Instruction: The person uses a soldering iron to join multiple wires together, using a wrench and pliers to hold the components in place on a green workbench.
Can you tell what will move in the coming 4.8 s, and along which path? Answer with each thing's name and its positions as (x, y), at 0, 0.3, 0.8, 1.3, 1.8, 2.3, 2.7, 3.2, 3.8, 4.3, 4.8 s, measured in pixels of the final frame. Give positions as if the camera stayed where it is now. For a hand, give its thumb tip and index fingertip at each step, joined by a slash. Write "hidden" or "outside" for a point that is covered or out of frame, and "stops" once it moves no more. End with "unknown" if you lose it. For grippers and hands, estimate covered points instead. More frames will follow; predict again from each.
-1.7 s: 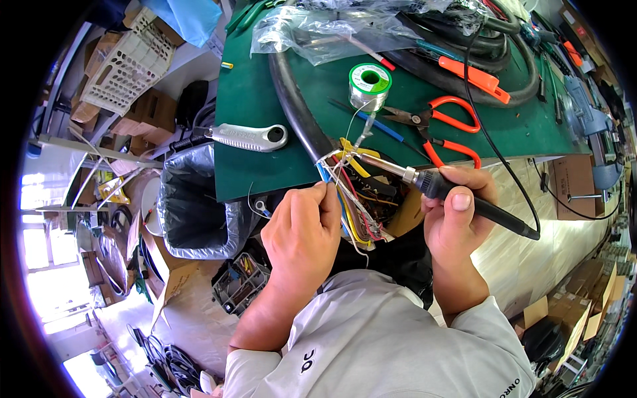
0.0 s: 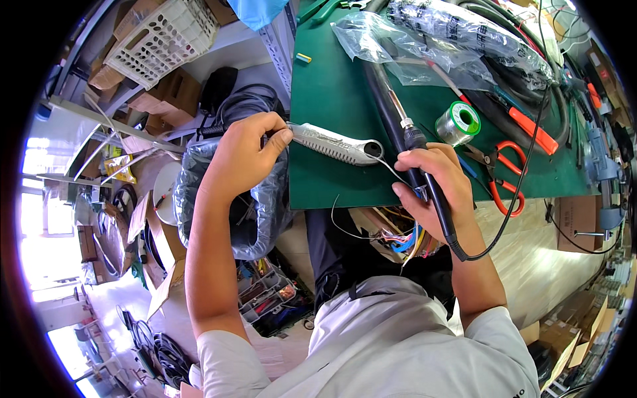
black-handled soldering iron: (415, 144) (422, 143) (464, 132) (598, 197) (402, 71) (345, 63) (347, 65) (340, 69) (325, 76) stops
thin braided silver wire: (348, 145) (352, 144) (356, 138) (360, 128) (346, 135) (333, 135) (336, 139) (333, 136) (324, 140) stops
left hand: (291, 134)/(281, 133) (300, 144)/(291, 143) (296, 139)/(290, 136) (297, 111)/(295, 110) (287, 113)/(292, 108) (284, 119)/(289, 113) (277, 123)/(280, 117) (281, 116)/(283, 108) (264, 125)/(272, 111) (265, 130)/(274, 115) (269, 129)/(276, 112)
right hand: (401, 185)/(403, 155) (406, 185)/(410, 155) (494, 174)/(468, 122) unknown

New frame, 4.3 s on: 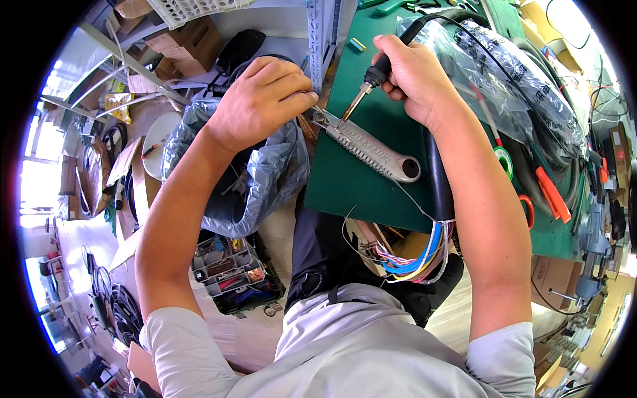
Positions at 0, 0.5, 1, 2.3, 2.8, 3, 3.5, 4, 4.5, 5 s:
right hand: (375, 38)/(377, 63) (379, 48)/(376, 69) (380, 48)/(377, 68) (381, 48)/(378, 68) (374, 47)/(377, 67) (375, 48)/(377, 68) (376, 50)/(375, 69) (374, 52)/(375, 68) (380, 50)/(377, 71) (377, 46)/(378, 63)

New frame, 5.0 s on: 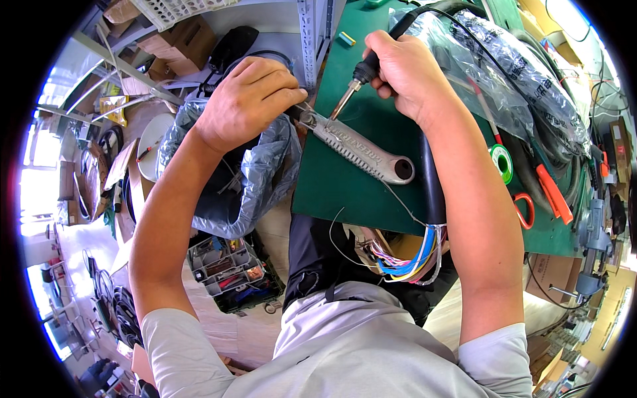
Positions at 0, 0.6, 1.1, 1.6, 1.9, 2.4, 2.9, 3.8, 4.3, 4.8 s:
black-handled soldering iron: (365, 70) (365, 71) (368, 71) (406, 40) (457, 4) (463, 86) (392, 73) (389, 69) (375, 68) (371, 67)
thin braided silver wire: (345, 141) (345, 141) (346, 142) (338, 171) (358, 169) (374, 181) (404, 178) (391, 179) (408, 186) (404, 182)
left hand: (281, 104)/(298, 88) (283, 108)/(298, 90) (282, 105)/(297, 91) (269, 119)/(281, 105) (274, 172)/(275, 163) (313, 220)/(310, 212) (357, 227)/(356, 219) (337, 226)/(335, 219) (364, 231)/(362, 224) (365, 217)/(362, 210)
right hand: (366, 40)/(368, 58) (366, 43)/(367, 63) (366, 42)/(368, 60) (412, 12)/(407, 31) outside/(476, 6) (525, 68)/(461, 68) (399, 44)/(394, 65) (386, 31)/(385, 55) (369, 34)/(375, 57) (366, 37)/(372, 57)

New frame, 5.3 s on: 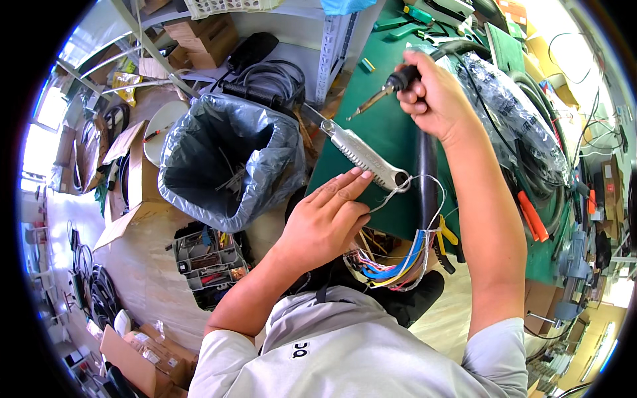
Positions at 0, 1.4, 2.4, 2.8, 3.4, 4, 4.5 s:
black-handled soldering iron: (403, 78) (461, 200) (447, 212) (449, 219) (530, 235) (621, 212) (604, 172)
silver utility knife: (362, 154) (362, 154) (376, 143) (391, 119) (397, 122) stops
thin braided silver wire: (400, 186) (361, 171) (390, 149) (384, 132) (374, 145) (546, 188) (549, 219)
left hand: (361, 216)/(360, 208) (306, 215)/(297, 205) (349, 144)/(362, 128) (358, 111)/(367, 94) (318, 133)/(320, 132) (560, 126)/(580, 129) (584, 153)/(599, 151)
right hand: (407, 52)/(401, 69) (414, 236)/(440, 218) (413, 244)/(437, 232) (420, 251)/(444, 244) (488, 266)/(510, 254) (587, 218)/(618, 199) (582, 175)/(597, 154)

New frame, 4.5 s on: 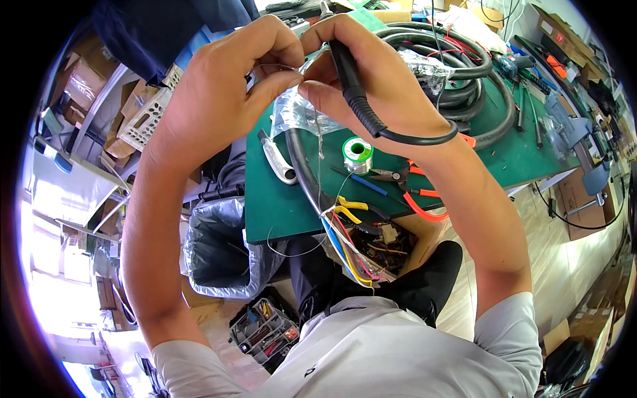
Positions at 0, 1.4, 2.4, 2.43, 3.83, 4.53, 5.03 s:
black-handled soldering iron: (338, 48) hidden hidden hidden (269, 83) (282, 112) (321, 158)
orange-handled crimping pliers: hidden (441, 123) (272, 258) (251, 242) (258, 194) stops
thin braided silver wire: (320, 139) (333, 131) (326, 140) (324, 139) (270, 172) (274, 188) (274, 197)
left hand: (290, 78)/(291, 60) (456, 121)/(463, 133) (229, 302)/(257, 282) (213, 291)/(241, 272) (243, 149)/(241, 138) (226, 198)/(225, 199) (241, 219)/(237, 220)
right hand: (302, 89)/(309, 56) (342, 21)/(335, 0) (329, 16)/(326, 2) (326, 15)/(324, 1) (244, 104)/(240, 87) (255, 121)/(257, 118) (314, 210)/(309, 183)

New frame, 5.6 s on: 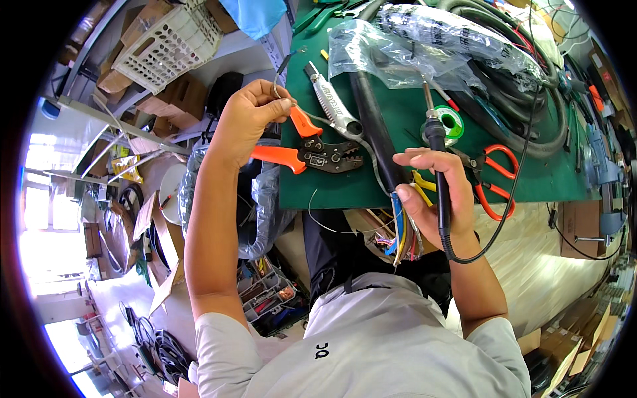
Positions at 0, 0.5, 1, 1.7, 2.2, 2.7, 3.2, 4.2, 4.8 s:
black-handled soldering iron: (436, 137) (428, 147) (430, 144) (422, 140) (451, 140) (456, 144) (447, 144) (430, 148) (430, 148)
thin braided silver wire: (338, 127) (336, 138) (348, 147) (346, 150) (355, 152) (357, 151) (355, 132) (363, 145) (363, 146)
left hand: (289, 101)/(288, 98) (297, 89)/(290, 96) (305, 108)/(293, 120) (296, 130)/(279, 139) (289, 147)/(290, 141) (291, 149)/(286, 146) (280, 111)/(272, 107) (319, 148)/(335, 126) (336, 153)/(344, 136)
right hand: (401, 186)/(414, 160) (386, 209)/(407, 174) (400, 195)/(410, 171) (393, 192)/(400, 165) (415, 178)/(430, 151) (420, 183)/(438, 156) (417, 186)/(427, 161) (409, 200)/(412, 176) (411, 199)/(411, 174)

